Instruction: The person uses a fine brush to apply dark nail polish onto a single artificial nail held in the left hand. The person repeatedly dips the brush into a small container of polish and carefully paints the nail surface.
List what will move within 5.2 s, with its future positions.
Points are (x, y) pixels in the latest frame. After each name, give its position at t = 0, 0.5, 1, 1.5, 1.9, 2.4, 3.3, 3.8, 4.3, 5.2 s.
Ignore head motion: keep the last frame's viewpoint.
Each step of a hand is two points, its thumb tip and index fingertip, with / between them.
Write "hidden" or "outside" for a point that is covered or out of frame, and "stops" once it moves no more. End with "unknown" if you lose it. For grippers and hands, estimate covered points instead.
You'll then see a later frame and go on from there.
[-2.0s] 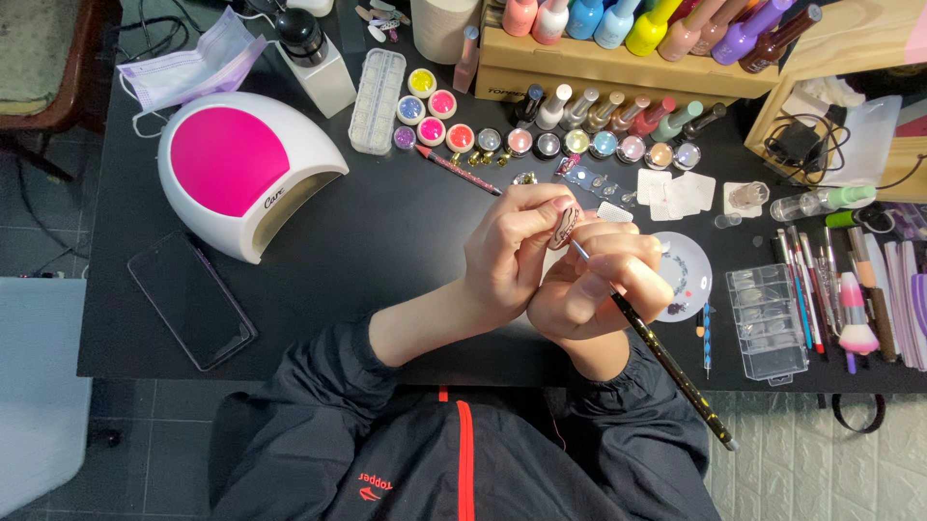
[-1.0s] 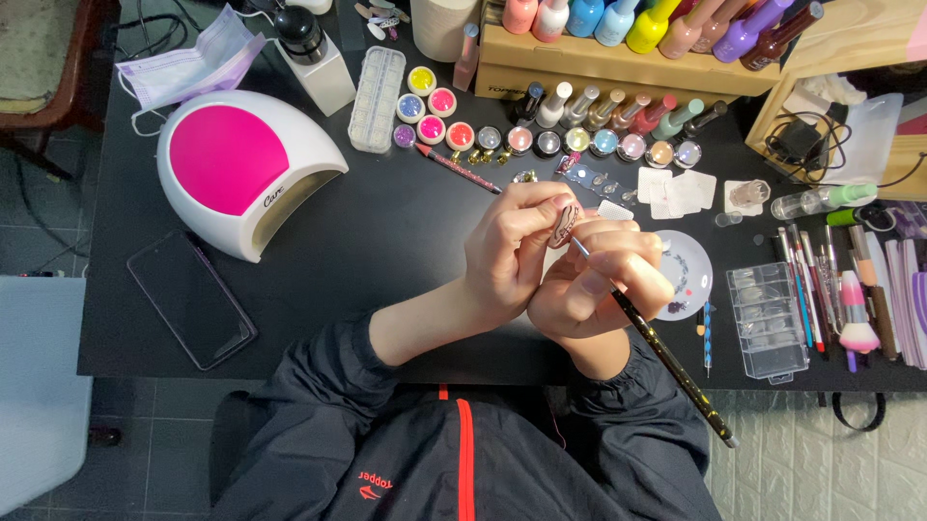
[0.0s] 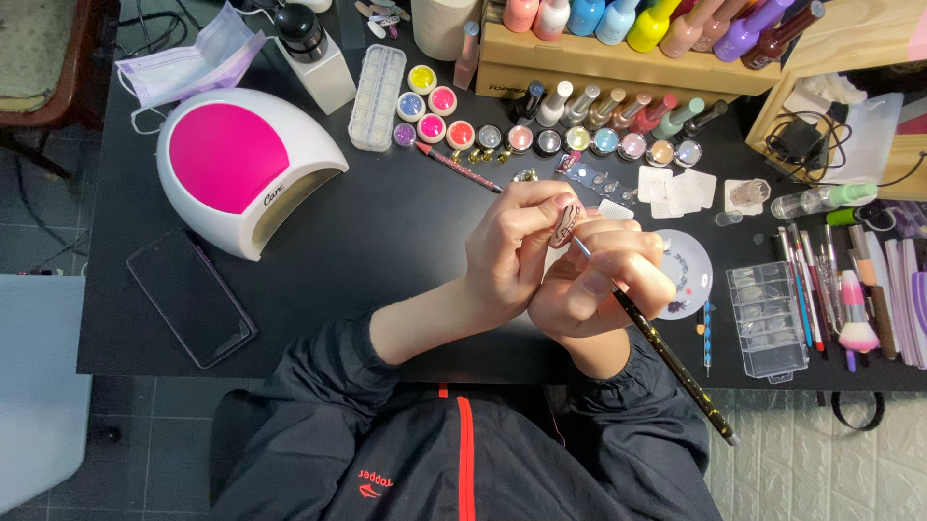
black and gold nail art brush: (655, 340) (655, 342) (654, 341) (660, 340) (689, 318) (718, 312) (718, 314) stops
left hand: (556, 214)/(567, 198) (556, 213)/(567, 197) (555, 215)/(569, 198) (557, 216)/(567, 200) (558, 221)/(566, 212) stops
right hand: (599, 277)/(598, 268) (597, 279)/(599, 269) (596, 279)/(598, 269) (608, 288)/(603, 277) (644, 278)/(635, 267) (643, 277)/(611, 268) (638, 272)/(608, 266) (639, 274)/(611, 266) (632, 272)/(607, 265) (624, 268)/(600, 264)

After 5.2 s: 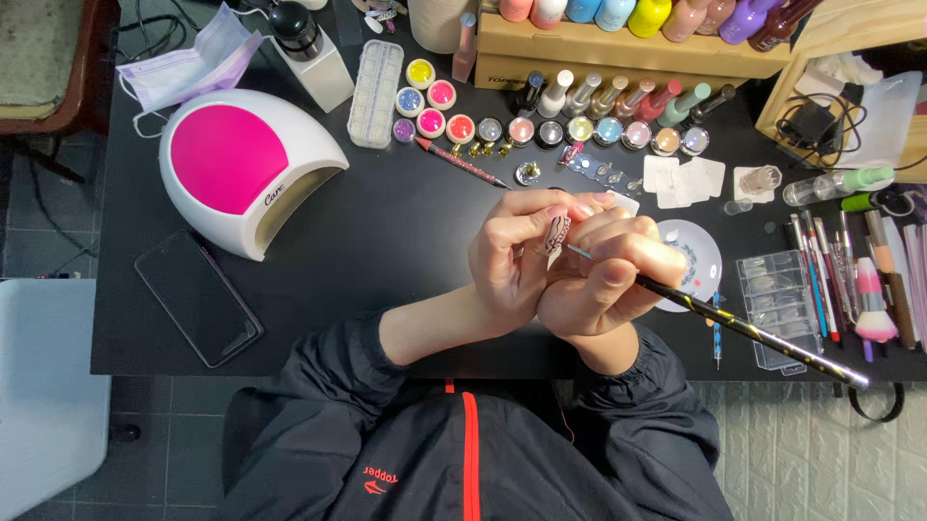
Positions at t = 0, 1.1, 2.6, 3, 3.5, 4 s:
black and gold nail art brush: (716, 314) (716, 316) (716, 316) (715, 321) (701, 341) (699, 340)
right hand: (621, 264)/(598, 259) (624, 268)/(609, 261) (628, 268)/(607, 262) (641, 279)/(615, 267) (631, 281)/(607, 266) (622, 278)/(598, 264)

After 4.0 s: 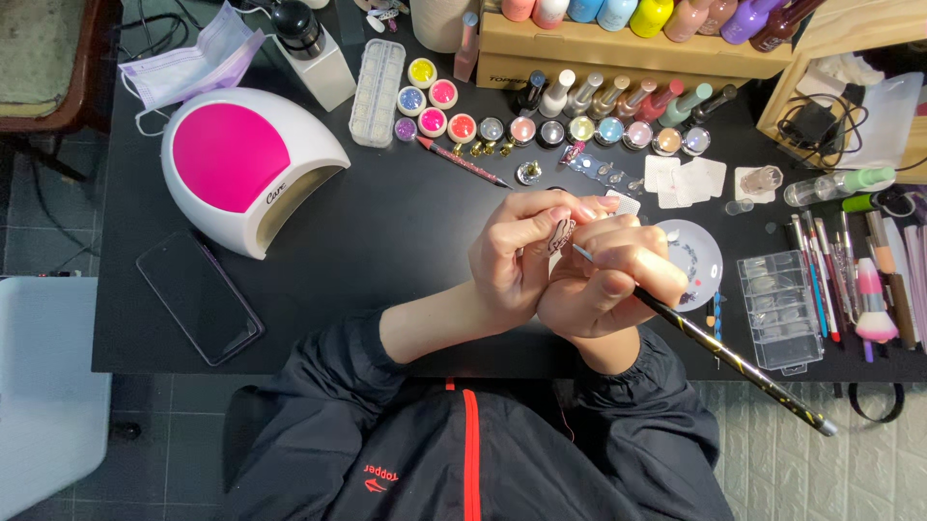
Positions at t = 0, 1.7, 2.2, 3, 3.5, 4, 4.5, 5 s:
black and gold nail art brush: (701, 337) (703, 333) (703, 335) (703, 333) (722, 319) (873, 321) (760, 325) (750, 313)
patterned artificial nail: (561, 236) (560, 234) (560, 234) (561, 233) (558, 232) (596, 246) (625, 275) (628, 278)
left hand: (553, 226)/(567, 208) (548, 226)/(561, 209) (546, 225)/(559, 208) (547, 227)/(559, 207) (555, 222)/(564, 208) (592, 243)/(593, 240) (631, 262)/(634, 262) (636, 267)/(640, 264)
right hand: (624, 275)/(600, 262) (620, 276)/(603, 265) (622, 276)/(604, 265) (620, 276)/(602, 264) (650, 280)/(621, 266) (800, 264)/(777, 266) (727, 303)/(714, 304) (717, 297)/(705, 299)

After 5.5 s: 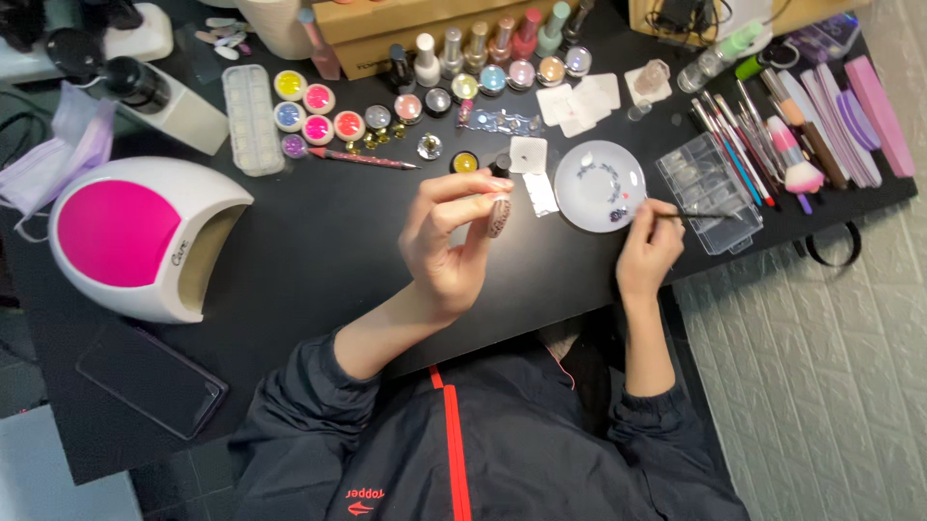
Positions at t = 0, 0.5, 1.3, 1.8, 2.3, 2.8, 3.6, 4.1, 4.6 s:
black and gold nail art brush: (684, 216) (688, 235) (560, 210) (568, 225) stops
patterned artificial nail: (498, 217) (479, 199) (422, 185) (430, 193) stops
left hand: (504, 203)/(503, 199) (473, 196)/(484, 194) (409, 182)/(417, 171) (417, 188)/(423, 170) stops
right hand: (649, 208)/(641, 210) (642, 207)/(618, 198) (496, 200)/(464, 191) (494, 213)/(473, 202) stops

